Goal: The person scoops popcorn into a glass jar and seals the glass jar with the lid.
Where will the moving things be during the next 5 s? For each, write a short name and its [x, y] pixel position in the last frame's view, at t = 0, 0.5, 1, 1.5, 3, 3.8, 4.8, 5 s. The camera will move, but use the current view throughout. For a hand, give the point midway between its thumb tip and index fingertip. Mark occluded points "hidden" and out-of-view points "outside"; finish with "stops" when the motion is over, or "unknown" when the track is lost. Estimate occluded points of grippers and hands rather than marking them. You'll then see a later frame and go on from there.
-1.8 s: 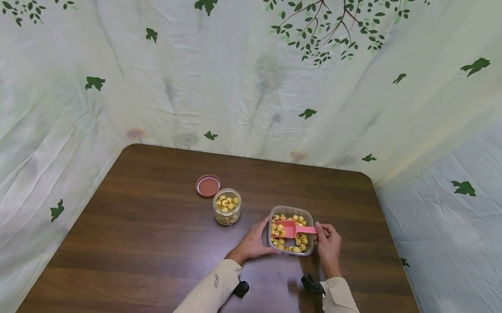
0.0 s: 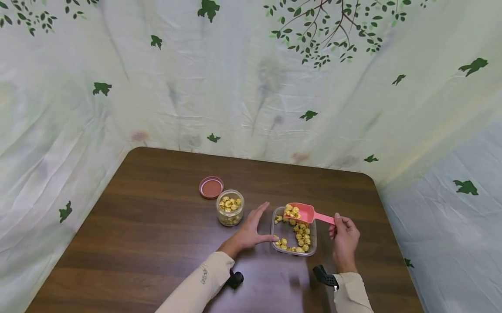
pink plastic scoop: [306, 214] [303, 204] [295, 197] [282, 191] [253, 196] [248, 196] [258, 196] [263, 195]
left hand: [266, 220] [266, 208] [258, 197] [237, 191] [222, 204] stops
right hand: [328, 215] [326, 204] [317, 196] [304, 190] [273, 191] [264, 188] [279, 190] [285, 191]

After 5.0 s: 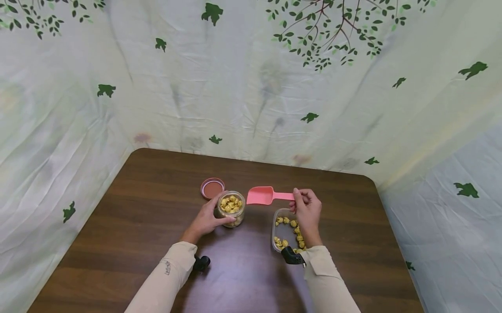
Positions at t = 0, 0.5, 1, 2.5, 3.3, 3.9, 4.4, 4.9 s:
pink plastic scoop: [264, 196] [280, 198] [293, 204] [298, 229] stops
right hand: [287, 192] [304, 196] [316, 203] [319, 227] [314, 229] [319, 228] [323, 223] [315, 212]

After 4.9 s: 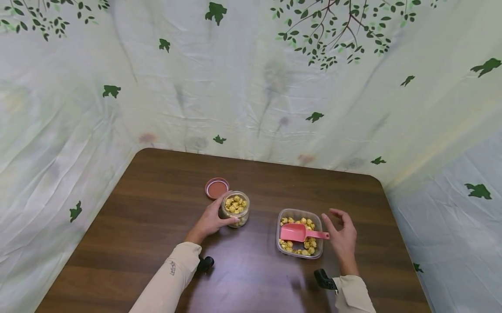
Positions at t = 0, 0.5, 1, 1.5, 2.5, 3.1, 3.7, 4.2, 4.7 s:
left hand: [228, 205] [228, 205] [228, 205] [227, 205] [228, 205] [228, 205] [228, 205] [216, 196] [203, 188]
right hand: [320, 213] [290, 200] [267, 196] [251, 198] [237, 204] [232, 204] stops

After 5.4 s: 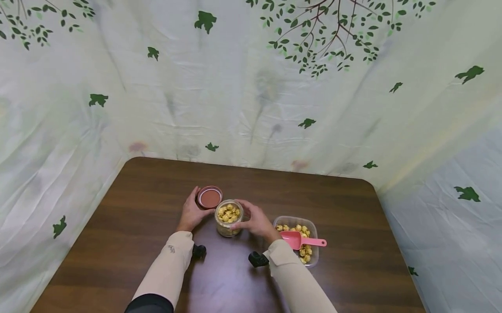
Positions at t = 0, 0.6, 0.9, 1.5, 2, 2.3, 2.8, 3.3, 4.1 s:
round reddish-pink jar lid: [209, 197] [209, 197] [210, 198] [209, 199] [206, 201] [206, 201] [200, 198] stops
left hand: [199, 198] [201, 198] [201, 198] [200, 201] [198, 202] [197, 202] [191, 199] stops

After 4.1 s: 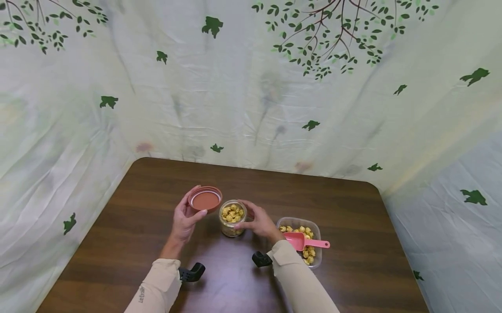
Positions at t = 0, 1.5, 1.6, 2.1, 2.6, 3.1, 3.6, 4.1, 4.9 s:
round reddish-pink jar lid: [206, 199] [219, 202] [219, 202] [223, 202] [227, 203] [230, 205] [232, 207] [234, 210] [234, 211]
left hand: [197, 198] [213, 199] [213, 198] [218, 200] [224, 202] [228, 204] [231, 207] [233, 210] [234, 212]

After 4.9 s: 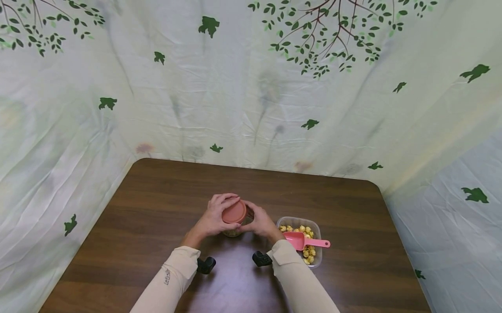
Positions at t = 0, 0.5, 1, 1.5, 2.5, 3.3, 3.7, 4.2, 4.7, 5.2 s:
left hand: [233, 212] [232, 212] [232, 211] [232, 211] [221, 213] [223, 217] stops

